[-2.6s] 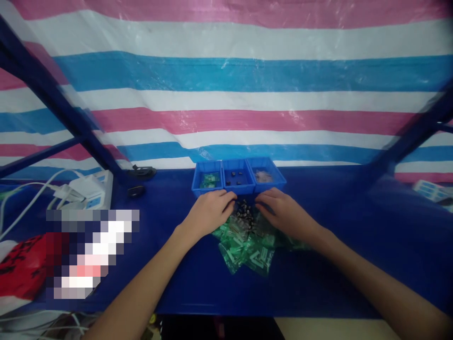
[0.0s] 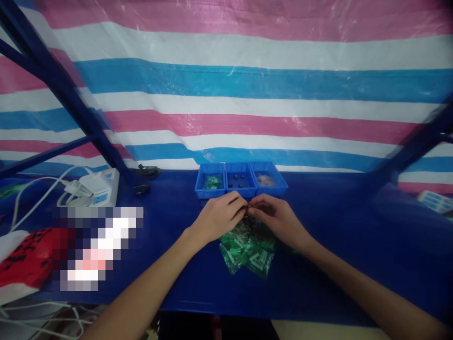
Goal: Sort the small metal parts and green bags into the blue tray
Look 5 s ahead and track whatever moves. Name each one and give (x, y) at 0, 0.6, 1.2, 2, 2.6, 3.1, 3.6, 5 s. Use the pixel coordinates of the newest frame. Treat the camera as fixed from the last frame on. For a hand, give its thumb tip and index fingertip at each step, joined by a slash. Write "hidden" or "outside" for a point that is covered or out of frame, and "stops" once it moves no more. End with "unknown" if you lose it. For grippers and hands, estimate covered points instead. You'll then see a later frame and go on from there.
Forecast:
small black metal part: (248, 206) (251, 203) (250, 205) (245, 179) hidden hidden hidden hidden
left hand: (245, 210)/(246, 207) (249, 209)/(249, 202) (245, 207)/(252, 201) (239, 202)/(245, 195) (235, 204)/(238, 201) (233, 205)/(236, 201) (232, 207)/(237, 201) (240, 199)/(243, 199)
right hand: (249, 210)/(249, 207) (253, 204)/(252, 215) (251, 206)/(248, 208) (249, 180)/(246, 179) (251, 213)/(248, 214) (251, 215)/(249, 216) (251, 215)/(246, 214) (253, 213)/(247, 210)

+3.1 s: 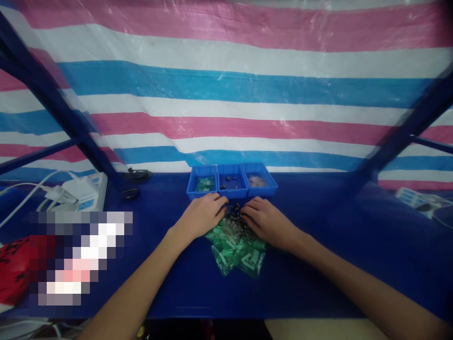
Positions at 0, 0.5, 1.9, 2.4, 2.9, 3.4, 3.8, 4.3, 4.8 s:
small clear bag of metal parts: hidden hidden (233, 208) (240, 206) (241, 203) (242, 205) (241, 199) (243, 202) (238, 203)
left hand: (225, 207)/(228, 203) (225, 209)/(229, 203) (231, 200)/(234, 201) (237, 202)/(239, 203) (241, 212)/(239, 206) (236, 208)/(241, 203) (236, 207)/(241, 192) (240, 212)/(242, 206) (237, 212)/(240, 197)
right hand: (243, 216)/(241, 217) (243, 216)/(238, 215) (244, 214)/(238, 211) (247, 204)/(248, 206) (247, 203)/(249, 205) (247, 203)/(247, 198) (245, 204)/(245, 212) (248, 204)/(245, 210) (249, 203)/(242, 197)

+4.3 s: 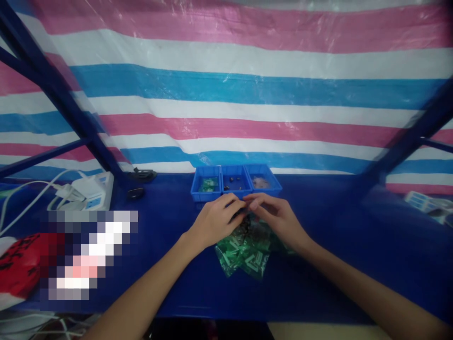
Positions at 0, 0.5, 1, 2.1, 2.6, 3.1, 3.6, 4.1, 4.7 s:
small clear bag of metal parts: (247, 203) (242, 204) (244, 201) (261, 182) stops
green plastic bag: hidden hidden hidden (213, 228) (213, 222) (214, 206) (227, 201) (241, 199) (243, 205)
left hand: (244, 214)/(246, 208) (241, 213)/(244, 198) (240, 206)/(244, 196) (228, 209)/(229, 209) (219, 234)/(218, 212) (211, 203)/(220, 204) (235, 201)/(237, 198) (241, 204)/(243, 204) (238, 211)/(246, 199)
right hand: (252, 205)/(250, 211) (254, 205)/(247, 199) (252, 202)/(249, 205) (248, 220)/(241, 218) (240, 245)/(228, 234) (240, 239)/(229, 228) (247, 220)/(239, 208) (254, 207)/(252, 210) (254, 205)/(256, 217)

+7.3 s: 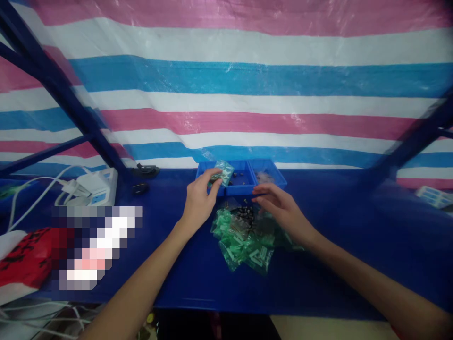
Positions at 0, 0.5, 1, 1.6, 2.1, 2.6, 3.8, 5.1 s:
green plastic bag: (222, 173) (214, 178) stops
left hand: (221, 180)/(222, 171) (219, 185)/(220, 183) (238, 205)/(243, 201) (239, 205)/(242, 202) (245, 207)/(244, 204) (245, 209)/(245, 206) (246, 206)/(248, 202) (245, 207)/(247, 203)
right hand: (258, 198)/(254, 192) (254, 208)/(247, 206) (254, 210)/(249, 211) (254, 206)/(250, 205) (250, 203)/(247, 207) (249, 205)/(245, 208) (251, 210)/(247, 207) (251, 208)/(249, 207)

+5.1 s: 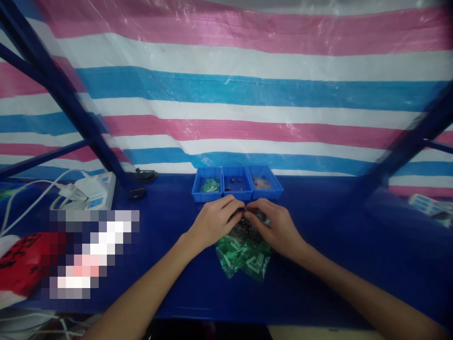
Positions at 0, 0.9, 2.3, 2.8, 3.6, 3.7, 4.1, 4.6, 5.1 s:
small black metal part: (245, 209) (246, 207) (248, 213) (248, 210) (246, 210) (246, 208) (243, 208) (239, 183) hidden
left hand: (242, 213)/(245, 208) (244, 210)/(246, 208) (244, 216)/(249, 210) (248, 215)/(246, 213) (244, 211)/(244, 210) (245, 212)/(245, 210) (250, 216)/(242, 216) (230, 202)/(232, 200) (230, 215)/(227, 206)
right hand: (248, 213)/(246, 213) (249, 212)/(249, 211) (247, 213)/(249, 217) (250, 208)/(249, 220) (250, 214)/(248, 214) (252, 212)/(247, 212) (253, 216)/(243, 212) (242, 185)/(240, 183) (247, 208)/(244, 209)

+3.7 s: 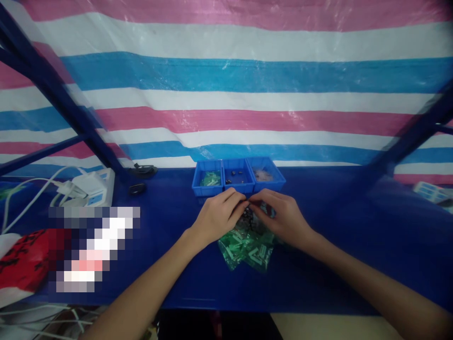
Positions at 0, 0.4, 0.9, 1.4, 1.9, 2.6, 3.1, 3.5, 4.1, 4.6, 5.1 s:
small black metal part: (248, 200) (244, 201) (239, 175) hidden hidden hidden hidden hidden hidden hidden hidden
small clear bag of metal parts: hidden hidden hidden hidden (235, 204) (242, 196) (242, 193) (243, 194) (241, 192) (244, 196) (242, 191)
left hand: (246, 204)/(246, 202) (252, 208)/(243, 209) (231, 195)/(233, 193) (231, 208)/(228, 199) (226, 202)/(228, 200) (240, 203)/(241, 195) (236, 201)/(240, 186) (237, 198)/(239, 195) (238, 199)/(242, 188) (238, 199)/(242, 195) (236, 199)/(242, 183)
right hand: (254, 205)/(249, 204) (255, 208)/(245, 204) (243, 177)/(241, 175) (249, 201)/(245, 202) (245, 206)/(241, 205) (249, 197)/(247, 198) (250, 196)/(248, 196) (247, 196)/(247, 184) (248, 196)/(245, 198) (247, 194)/(244, 190) (248, 194)/(249, 202)

